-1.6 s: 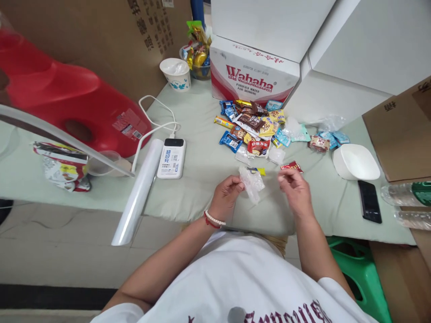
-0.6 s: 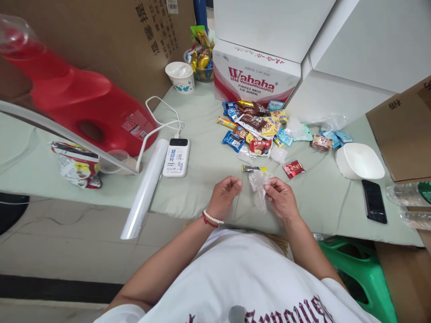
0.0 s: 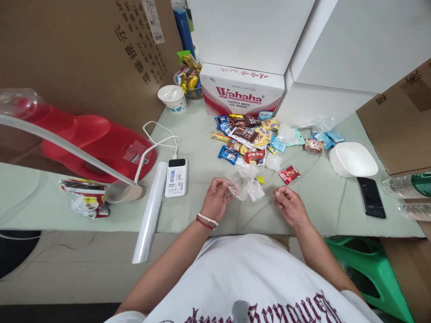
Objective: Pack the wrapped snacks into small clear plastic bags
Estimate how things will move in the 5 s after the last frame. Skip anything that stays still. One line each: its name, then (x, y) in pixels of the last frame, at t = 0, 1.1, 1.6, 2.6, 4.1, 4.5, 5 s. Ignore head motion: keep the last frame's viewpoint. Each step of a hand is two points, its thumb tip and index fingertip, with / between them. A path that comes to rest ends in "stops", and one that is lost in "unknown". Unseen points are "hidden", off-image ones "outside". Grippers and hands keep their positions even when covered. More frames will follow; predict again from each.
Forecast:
clear plastic wrap sheet: (246, 184) (243, 181) (230, 179) (237, 176) (244, 183) (246, 186) (241, 190)
small folded clear plastic piece: hidden (257, 191) (250, 193) (277, 200) stops
left hand: (230, 182)/(225, 185) (230, 174)/(230, 183) (211, 169)/(217, 171) (224, 173)/(223, 177) (218, 176)/(222, 182) (219, 181)/(216, 189) (222, 192)/(224, 199)
right hand: (275, 193)/(278, 196) (266, 181)/(267, 185) (255, 193)/(256, 195) (239, 189)/(235, 187) (258, 172)/(262, 175) (272, 169)/(278, 170) (246, 185)/(251, 191)

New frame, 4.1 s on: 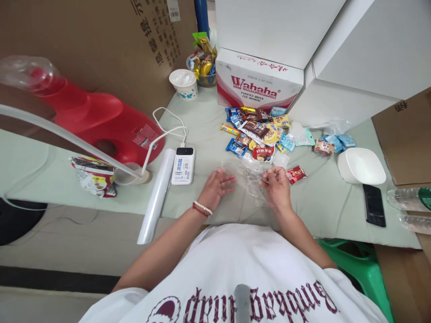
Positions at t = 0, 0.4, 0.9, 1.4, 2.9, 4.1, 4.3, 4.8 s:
clear plastic wrap sheet: (249, 179) (251, 181) (246, 185) (230, 178) (242, 198) stops
blue snack packet: (280, 146) (280, 146) (280, 146) (280, 146) (284, 138) (284, 132) (281, 130) (307, 130)
left hand: (226, 169)/(228, 175) (227, 174)/(222, 181) (230, 185)/(230, 193) (217, 177)/(220, 186) (229, 198)/(234, 184) (226, 197)/(233, 185) stops
right hand: (267, 168)/(269, 172) (281, 167)/(286, 169) (253, 180)/(256, 187) (253, 192)/(256, 194) (281, 147)/(284, 138) (278, 130)/(284, 129) (276, 129)/(280, 127) (309, 134)/(311, 116)

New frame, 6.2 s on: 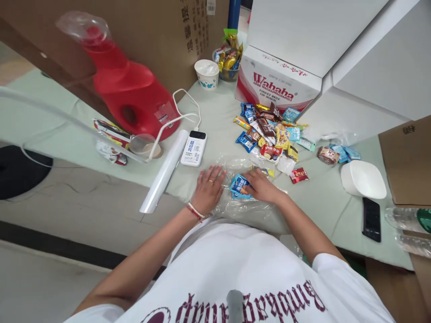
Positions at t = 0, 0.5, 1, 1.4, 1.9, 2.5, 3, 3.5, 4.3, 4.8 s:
clear plastic wrap sheet: (244, 192) (242, 191) (244, 182) (245, 179) (244, 183) (244, 187) (250, 187) (242, 181) (354, 174) hidden
blue snack packet: (240, 187) (245, 185) (245, 185) (245, 185) (245, 185) (242, 187) (246, 187) (242, 181) (355, 174) hidden
light blue snacks in plastic: (346, 153) (346, 153) (346, 153) (346, 153) (346, 153) (346, 153) (346, 153) (346, 153) (346, 153) (332, 149)
left hand: (221, 186)/(227, 172) (214, 206)/(219, 207) (223, 173)/(220, 179) (222, 171)/(219, 165) (224, 172)/(222, 173) (225, 177)/(229, 177) (244, 189)/(249, 183) (242, 189)/(238, 172) (227, 190)/(225, 184) (226, 188)/(228, 189)
right hand: (243, 185)/(238, 178) (263, 221)/(259, 219) (263, 181)/(265, 178) (265, 175)/(265, 172) (249, 171)/(247, 175) (249, 195)/(237, 189) (266, 189)/(264, 185) (241, 186)/(241, 177) (365, 164)/(367, 164) (327, 155)/(333, 152)

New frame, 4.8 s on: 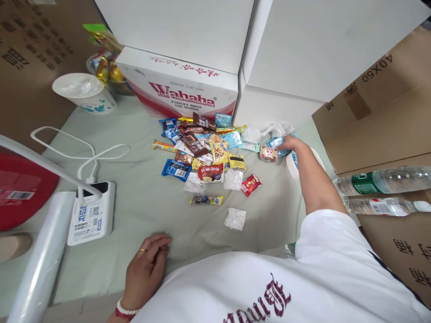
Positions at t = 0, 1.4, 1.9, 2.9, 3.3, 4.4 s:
light blue snacks in plastic: (277, 144) (307, 167) (304, 169) (294, 176) stops
clear plastic wrap sheet: (276, 130) (276, 130) (270, 132) (171, 214) (167, 214) (178, 213)
left hand: (163, 247)/(171, 243) (165, 246)/(170, 236) (162, 251)/(164, 244) (186, 215)/(191, 209) (181, 215)/(181, 214) (172, 222)/(168, 216)
right hand: (276, 149)/(281, 144) (311, 156)/(310, 157) (277, 130)/(277, 131) (203, 202)/(203, 194) (180, 224)/(182, 219) (190, 215)/(195, 216)

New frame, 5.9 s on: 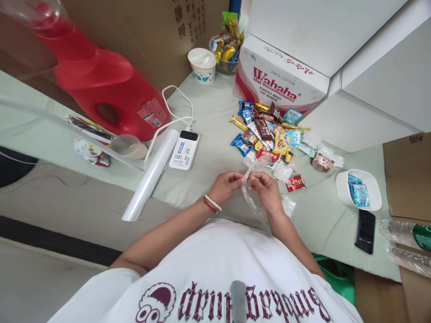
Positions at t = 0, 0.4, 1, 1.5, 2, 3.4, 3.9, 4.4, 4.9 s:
clear plastic wrap sheet: (254, 182) (252, 181) (252, 172) (260, 186) (256, 188) (255, 189) (247, 190) (242, 191) (236, 196)
left hand: (249, 181)/(244, 182) (246, 180)/(245, 182) (243, 178)/(239, 182) (246, 181)/(243, 183) (252, 185)/(248, 188) (252, 169)/(247, 177) (243, 164)/(242, 173) (227, 158)/(229, 165) (225, 170)/(208, 154)
right hand: (251, 176)/(250, 178) (245, 184)/(246, 185) (248, 184)/(250, 187) (263, 182)/(265, 184) (261, 187)/(260, 186) (277, 189)/(276, 192) (264, 186)/(264, 186) (255, 198)/(257, 193) (249, 187)/(250, 190)

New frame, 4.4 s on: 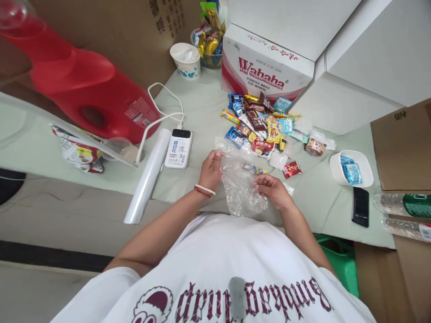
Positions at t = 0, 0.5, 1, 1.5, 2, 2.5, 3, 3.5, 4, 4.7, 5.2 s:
clear plastic wrap sheet: (240, 181) (234, 187) (242, 191) (246, 192) (246, 192) (246, 192) (236, 191) (238, 180) (236, 178) (235, 193) (249, 189)
red and white snack packet: (263, 148) (263, 148) (263, 148) (263, 148) (285, 146) (232, 186) (237, 189) (237, 189) (240, 188) (236, 188) (243, 188)
left hand: (221, 150)/(224, 158) (221, 162)/(202, 150) (227, 172)/(220, 176) (208, 181)/(212, 178) (229, 194)/(226, 169) (220, 188)/(221, 168) (201, 222)/(215, 220) (210, 176)/(208, 178) (228, 197)/(237, 193) (213, 189)/(210, 186) (240, 186)/(241, 178)
right hand: (253, 187)/(255, 182) (247, 177)/(248, 180) (260, 179)/(259, 179) (291, 169)/(287, 167) (278, 153)/(288, 143) (240, 192)/(230, 187) (259, 222)/(253, 210) (265, 179)/(265, 183) (239, 163)/(237, 161) (247, 199)/(230, 194) (259, 190)/(260, 180)

